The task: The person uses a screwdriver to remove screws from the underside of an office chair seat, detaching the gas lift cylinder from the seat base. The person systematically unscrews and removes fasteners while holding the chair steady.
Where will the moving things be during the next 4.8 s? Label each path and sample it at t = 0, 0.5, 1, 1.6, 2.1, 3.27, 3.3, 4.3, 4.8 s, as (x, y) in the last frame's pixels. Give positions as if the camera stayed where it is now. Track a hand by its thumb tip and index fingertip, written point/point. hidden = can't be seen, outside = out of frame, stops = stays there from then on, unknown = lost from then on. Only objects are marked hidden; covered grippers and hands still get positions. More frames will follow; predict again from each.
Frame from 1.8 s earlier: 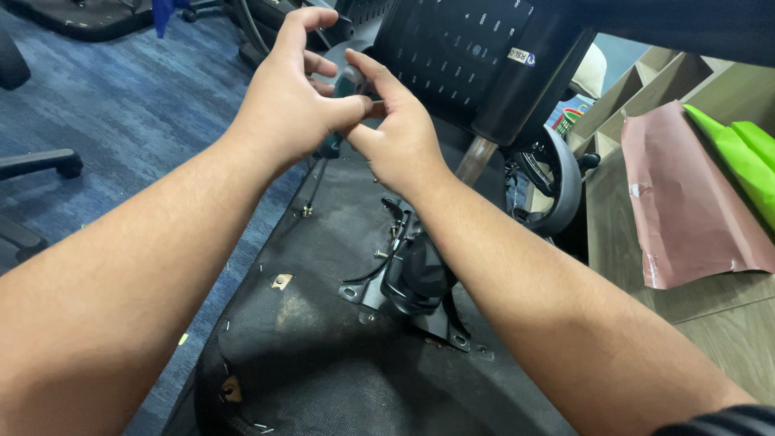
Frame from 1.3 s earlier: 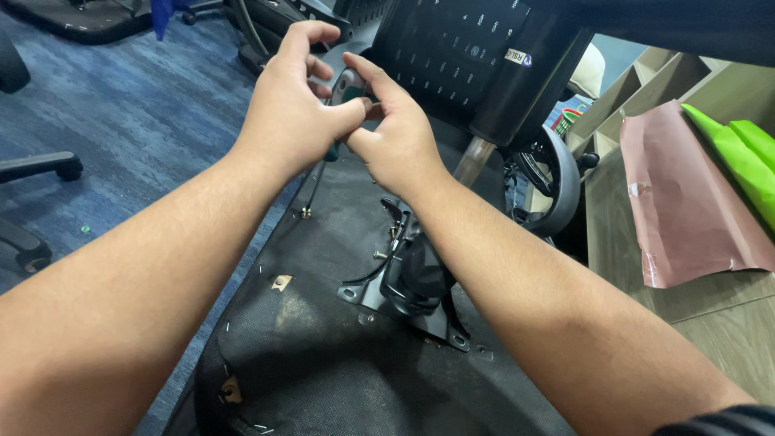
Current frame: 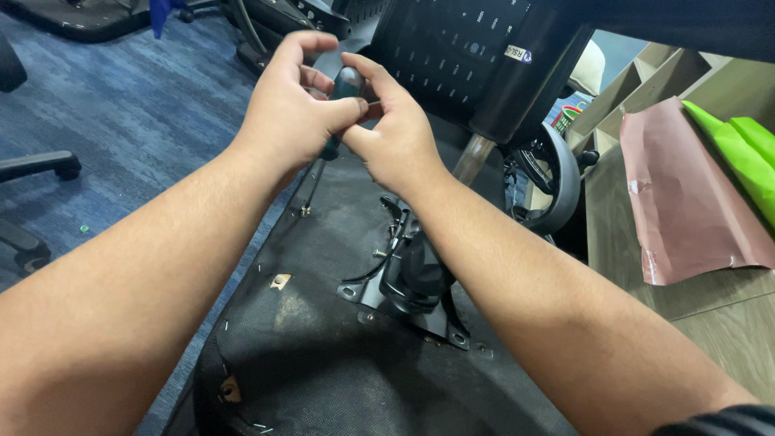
left hand: (355, 113)/(334, 43) (357, 111)/(333, 54) (350, 101)/(334, 45) (369, 114)/(337, 51) (362, 107)/(334, 45) (368, 107)/outside (375, 109)/outside (367, 112)/(334, 26) (370, 111)/(345, 26)
right hand: (336, 126)/(341, 51) (337, 128)/(346, 56) (336, 129)/(349, 61) (337, 128)/(342, 52) (336, 130)/(344, 54) (334, 130)/(344, 61) (332, 129)/(342, 59) (339, 135)/(343, 60) (338, 140)/(347, 65)

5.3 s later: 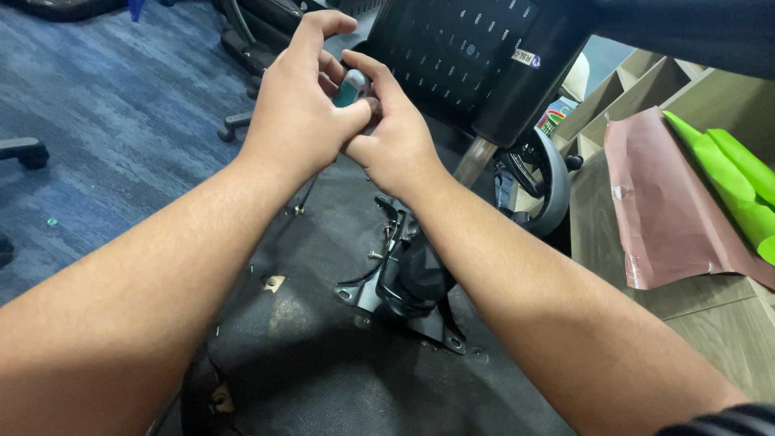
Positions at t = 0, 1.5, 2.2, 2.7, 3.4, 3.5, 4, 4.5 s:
left hand: (371, 104)/(349, 21) (371, 108)/(313, 21) (333, 173)/(339, 156) (327, 175)/(332, 179) (332, 183)/(332, 178) stops
right hand: (336, 143)/(346, 56) (342, 131)/(343, 62) (338, 96)/(341, 66) (334, 108)/(342, 82) (361, 87)/(345, 74) (362, 95)/(356, 79) (343, 100)/(345, 80) (346, 99)/(346, 78)

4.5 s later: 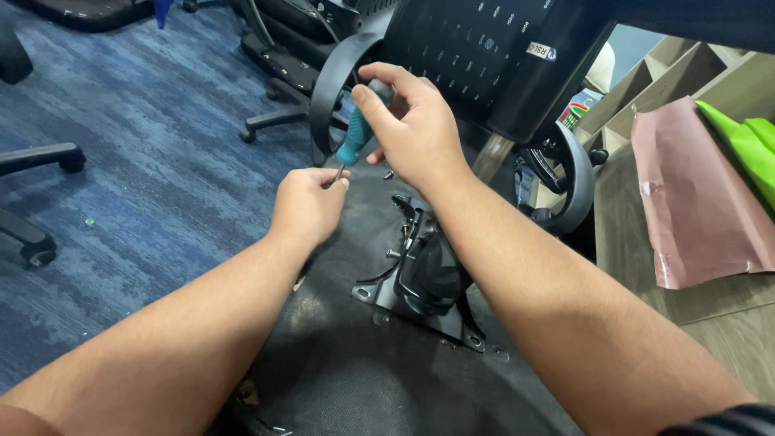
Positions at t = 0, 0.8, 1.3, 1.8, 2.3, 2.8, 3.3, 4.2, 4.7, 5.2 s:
right hand: (360, 97)/(360, 76) (360, 90)/(367, 73) (377, 76)/(369, 64) (385, 81)/(372, 65) (378, 88)/(375, 76) (374, 90)/(372, 73) (362, 90)/(369, 73) (356, 93)/(369, 80) (365, 88)/(374, 75) (374, 81)/(374, 73)

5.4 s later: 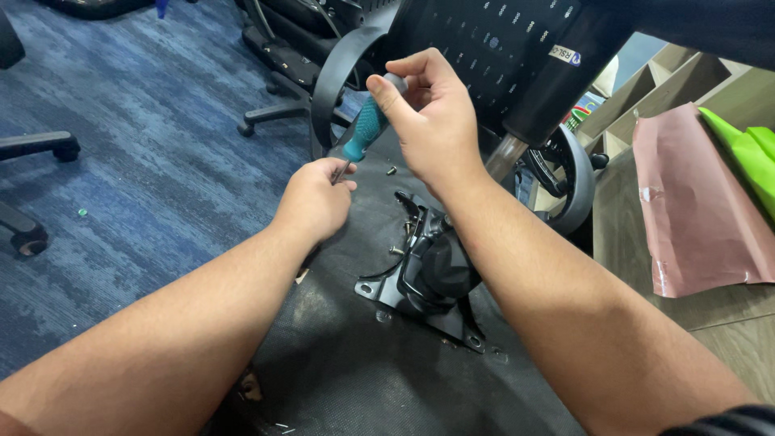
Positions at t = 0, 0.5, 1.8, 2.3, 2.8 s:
left hand: (347, 185)/(352, 175) (361, 162)/(350, 149) (330, 203)/(325, 208) stops
right hand: (372, 84)/(385, 75) (374, 81)/(384, 73) (387, 77)/(386, 64) (385, 80)/(378, 59) (383, 85)/(381, 51)

